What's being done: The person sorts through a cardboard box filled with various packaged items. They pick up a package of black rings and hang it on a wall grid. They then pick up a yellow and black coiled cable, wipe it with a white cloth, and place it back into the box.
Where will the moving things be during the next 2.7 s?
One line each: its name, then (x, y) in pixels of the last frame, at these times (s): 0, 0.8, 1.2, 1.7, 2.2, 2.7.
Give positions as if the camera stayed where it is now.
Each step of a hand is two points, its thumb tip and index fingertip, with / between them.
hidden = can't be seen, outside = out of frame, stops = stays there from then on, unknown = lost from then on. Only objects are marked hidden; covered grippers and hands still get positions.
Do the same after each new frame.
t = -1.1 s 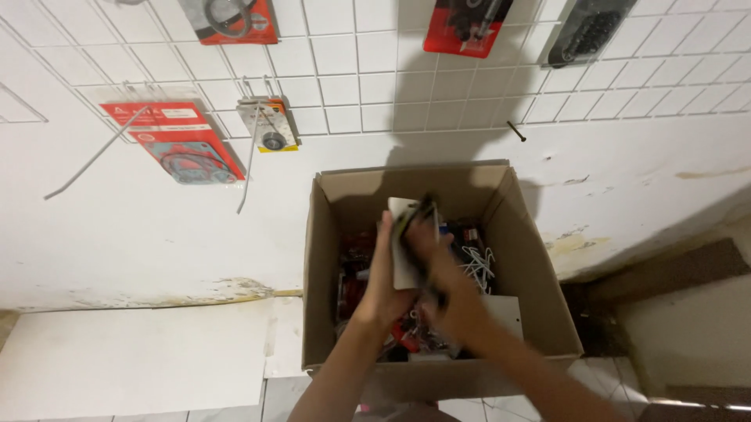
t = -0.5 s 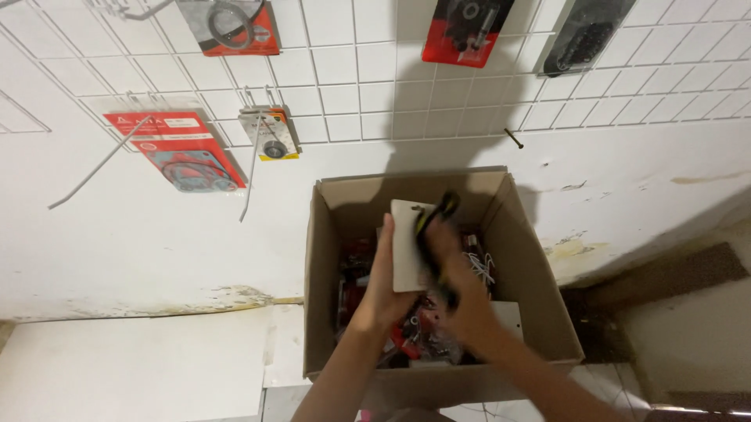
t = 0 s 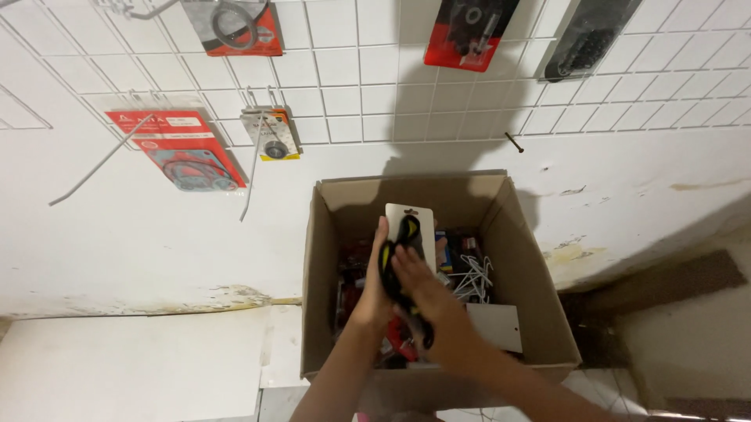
black and red parts package with white back: (412, 249) (397, 252) (419, 244) (418, 242) (426, 256) (420, 252)
black and yellow cloth: (401, 277) (414, 280) (443, 256) (468, 282) (450, 229) (418, 254)
left hand: (385, 220)/(428, 223) (366, 226)/(420, 226) (401, 224)/(410, 216) (418, 255)/(396, 222) (401, 249)/(420, 241) (388, 242)/(431, 236)
right hand: (398, 305)/(397, 255) (414, 295)/(402, 261) (411, 291)/(432, 249) (457, 266)/(445, 267) (433, 269)/(447, 215) (423, 276)/(419, 237)

